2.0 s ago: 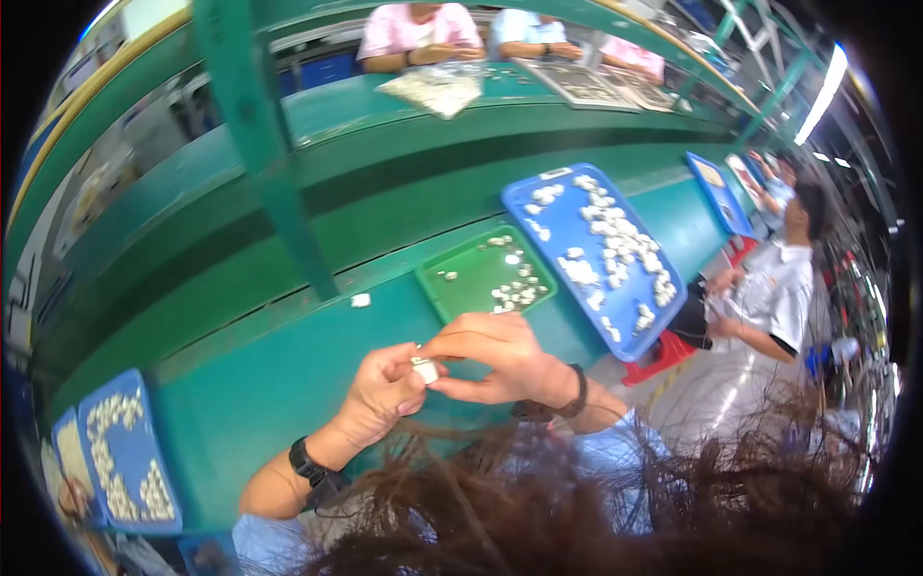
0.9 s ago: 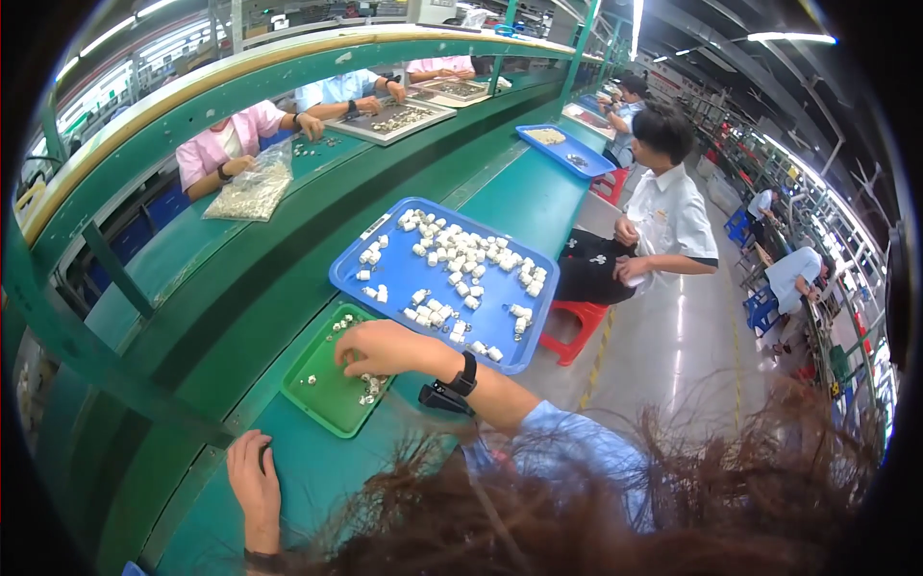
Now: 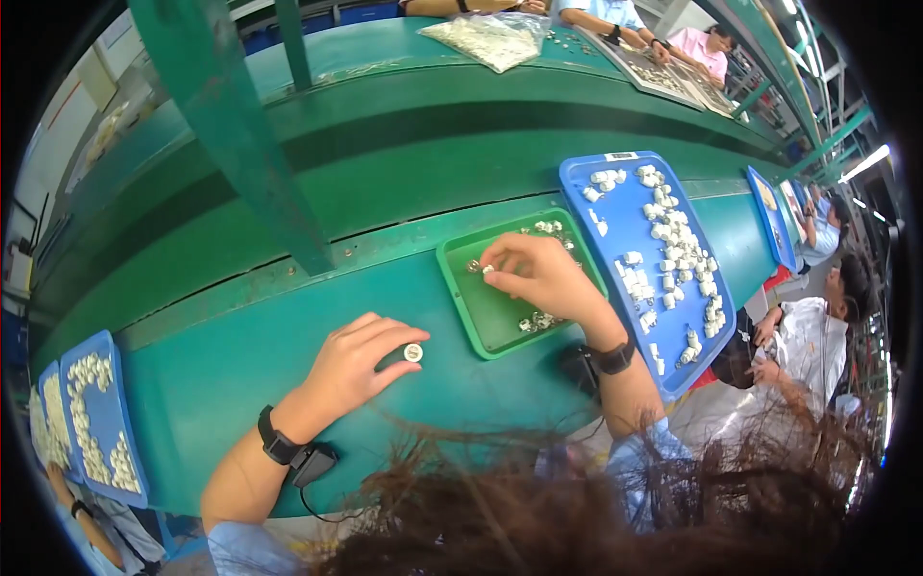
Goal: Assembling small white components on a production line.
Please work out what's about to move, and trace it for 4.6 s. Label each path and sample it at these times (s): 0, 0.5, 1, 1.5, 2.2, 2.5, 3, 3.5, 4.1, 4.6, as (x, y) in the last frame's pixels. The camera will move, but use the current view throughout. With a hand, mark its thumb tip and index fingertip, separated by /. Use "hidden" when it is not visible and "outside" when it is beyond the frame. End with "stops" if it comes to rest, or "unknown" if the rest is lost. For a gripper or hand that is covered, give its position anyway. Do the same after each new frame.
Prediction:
small metal and plastic insert: (487, 269) (460, 310) (452, 327) (419, 360) (416, 345) (417, 348) (417, 356) stops
left hand: (411, 364)/(415, 335) (411, 375)/(424, 359) (419, 371)/(420, 332) (430, 376)/(414, 353) (411, 359)/(411, 337) (411, 361)/(415, 335) (410, 368)/(409, 348) (412, 365)/(411, 347) (409, 361)/(408, 347) (407, 369)/(406, 352)
right hand: (490, 284)/(488, 270) (468, 314)/(460, 307) (456, 322)/(449, 323) (434, 359)/(429, 353) (437, 357)/(435, 348) (437, 360)/(435, 351) (434, 350)/(432, 344) (432, 352)/(431, 345) (427, 348)/(426, 341) (427, 349)/(422, 338)

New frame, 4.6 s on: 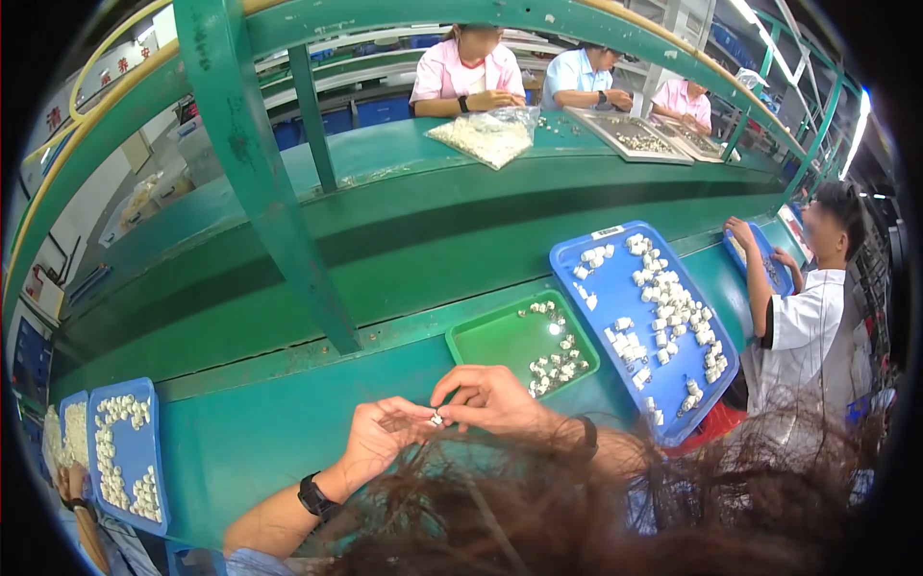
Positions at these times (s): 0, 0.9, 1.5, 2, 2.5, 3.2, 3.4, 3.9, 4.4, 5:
white cylindrical housing: (432, 422) (432, 422) (436, 420) (439, 428) (437, 431) (433, 436) (436, 440) (437, 444) stops
small metal and plastic insert: (436, 419) (442, 403) (458, 405) (453, 425) (452, 429) (449, 433) (449, 437) (449, 438) (453, 441) (452, 446)
left hand: (425, 430)/(424, 417) (427, 419)/(420, 400) (439, 430)/(437, 416) (444, 443)/(441, 424) (446, 443)/(441, 426) (445, 449)/(436, 424) (445, 453)/(438, 429) (445, 458)/(439, 434) (447, 466)/(445, 442) (450, 462)/(447, 446)
right hand: (440, 412)/(436, 403) (446, 411)/(443, 401) (467, 408)/(461, 398) (465, 427)/(454, 415) (465, 429)/(453, 418) (463, 432)/(452, 424) (465, 435)/(456, 428) (461, 435)/(455, 428) (458, 442)/(458, 431) (452, 445)/(454, 428)

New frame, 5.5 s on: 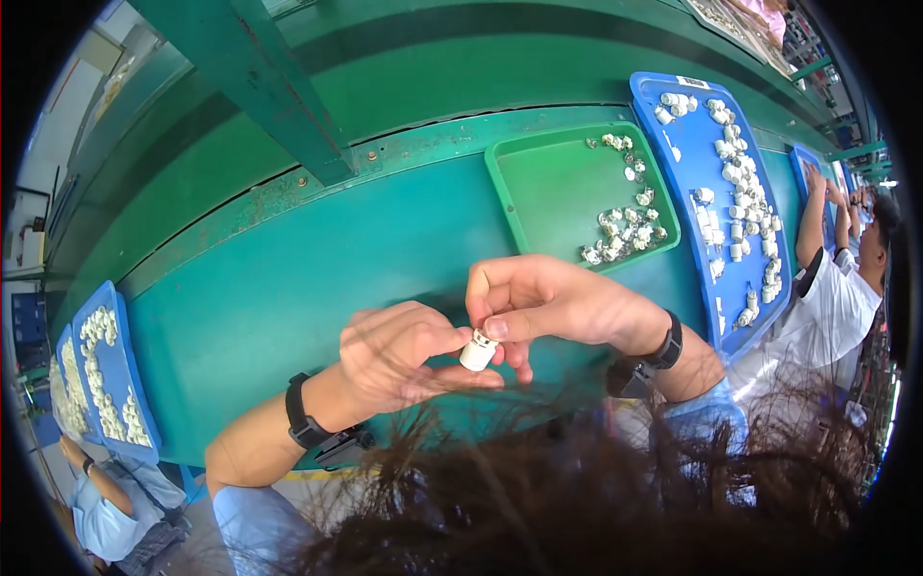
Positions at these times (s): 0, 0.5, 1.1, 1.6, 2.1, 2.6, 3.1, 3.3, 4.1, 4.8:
white cylindrical housing: (476, 354) (474, 355) (352, 174) (351, 161) (350, 144) (352, 145) (359, 145) (351, 148) (319, 201) (296, 247)
small metal and plastic insert: (483, 338) (477, 339) (351, 155) (347, 143) hidden hidden hidden hidden hidden hidden
left hand: (490, 374)/(467, 336) (493, 383)/(477, 330) (351, 180)/(353, 161) (335, 155)/(382, 175) (330, 145)/(372, 155) (331, 146)/(360, 163) (333, 137)/(372, 150) (334, 147)/(374, 158) (324, 272)/(388, 260) (270, 242)/(305, 264)
right hand: (484, 335)/(483, 329) (478, 331)/(476, 328) (352, 153)/(356, 149) (365, 145)/(367, 135) (349, 153)/(338, 80) (346, 169)/(335, 87) (352, 167)/(346, 93) (363, 167)/(343, 100) (327, 314)/(276, 241) (329, 307)/(262, 235)

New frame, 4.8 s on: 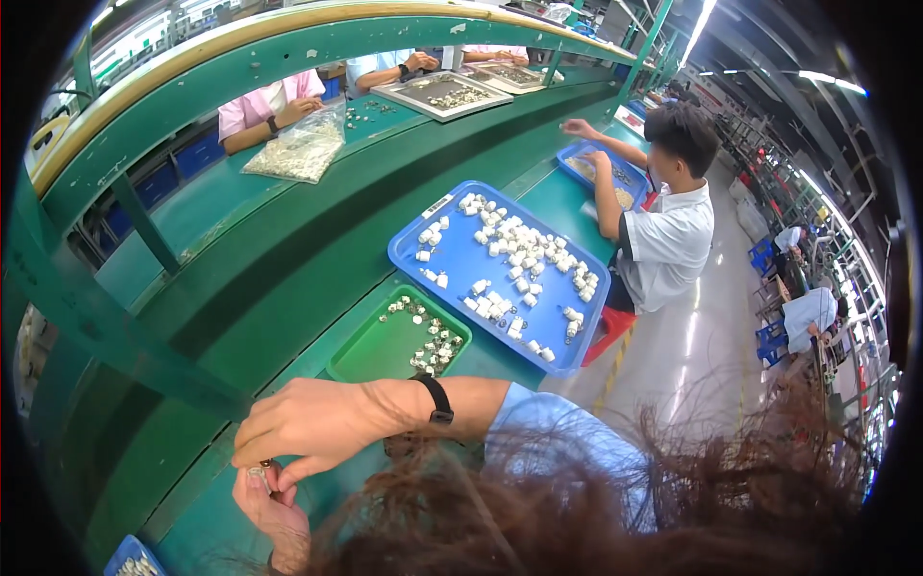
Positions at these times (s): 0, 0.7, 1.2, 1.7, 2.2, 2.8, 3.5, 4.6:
white cylindrical housing: (257, 469) (267, 459) (275, 451) (393, 378) (360, 335) (384, 312) hidden hidden
handful of white cylindrical housings: hidden hidden hidden hidden hidden hidden outside (170, 575)
left hand: (243, 471)/(267, 477) (256, 456)/(274, 452) (269, 454)/(290, 445) (388, 490)/(387, 484) outside outside outside (168, 562)/(170, 568)
right hand: (288, 487)/(244, 467) (289, 475)/(260, 462) (292, 458)/(275, 449) (407, 387)/(400, 372) (402, 393)/(389, 379) (385, 325)/(375, 307) (355, 283)/(341, 261) (389, 377)/(368, 361)

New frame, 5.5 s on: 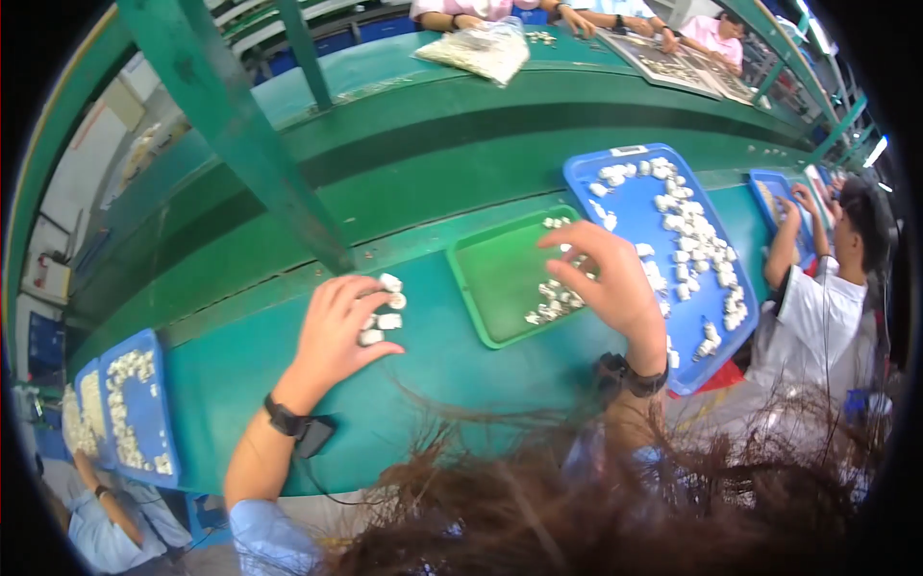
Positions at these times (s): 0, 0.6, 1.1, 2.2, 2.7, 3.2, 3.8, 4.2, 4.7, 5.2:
handful of white cylindrical housings: (384, 310) (360, 294) (353, 299) stops
white cylindrical housing: hidden (388, 324) (431, 376) stops
white cylindrical housing: hidden hidden (367, 342) hidden (375, 360) (392, 340) stops
small metal and plastic insert: hidden (529, 318) (491, 324) (434, 379) (439, 363) (438, 363) (427, 392) stops
left hand: (391, 346)/(386, 300) (380, 338)/(385, 314) (427, 387)/(426, 360) (436, 397)/(415, 364) (374, 380)/(373, 353) (389, 355)/(379, 332) (429, 408)/(423, 384) (425, 405)/(422, 382) stops
right hand: (549, 274)/(541, 254) (532, 324)/(534, 309) (494, 336)/(484, 321) (455, 383)/(448, 375) (459, 363)/(455, 357) (459, 367)/(457, 361) (445, 392)/(439, 382) (446, 388)/(436, 377) (442, 387)/(435, 377) (440, 397)/(432, 382)

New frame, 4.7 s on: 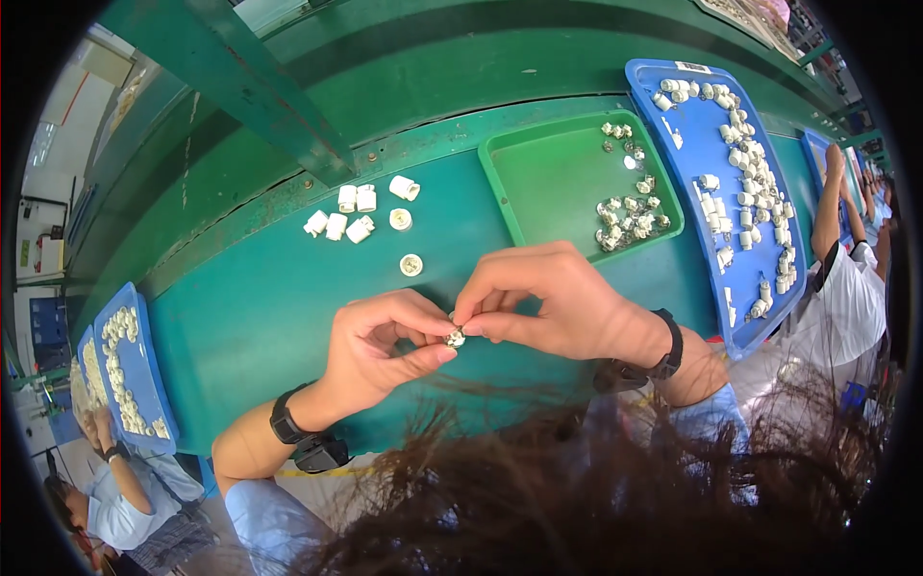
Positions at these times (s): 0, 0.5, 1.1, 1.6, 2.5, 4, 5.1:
white cylindrical housing: (458, 319) (458, 319) (458, 319) (458, 319) (467, 324) (451, 350) (456, 365)
small metal and plastic insert: (456, 338) (457, 338) (458, 339) (461, 335) (483, 307) (466, 341) (464, 349)
left hand: (447, 352)/(446, 329) (448, 349)/(444, 328) (449, 359)/(443, 331) (451, 351)/(446, 329) (466, 345)/(462, 311) (453, 368)/(453, 329) (457, 381)/(455, 354)
right hand: (476, 330)/(467, 318) (473, 344)/(463, 325) (474, 332)/(465, 321) (476, 325)/(463, 295) (495, 319)/(484, 298) (485, 347)/(469, 327) (485, 351)/(475, 340)

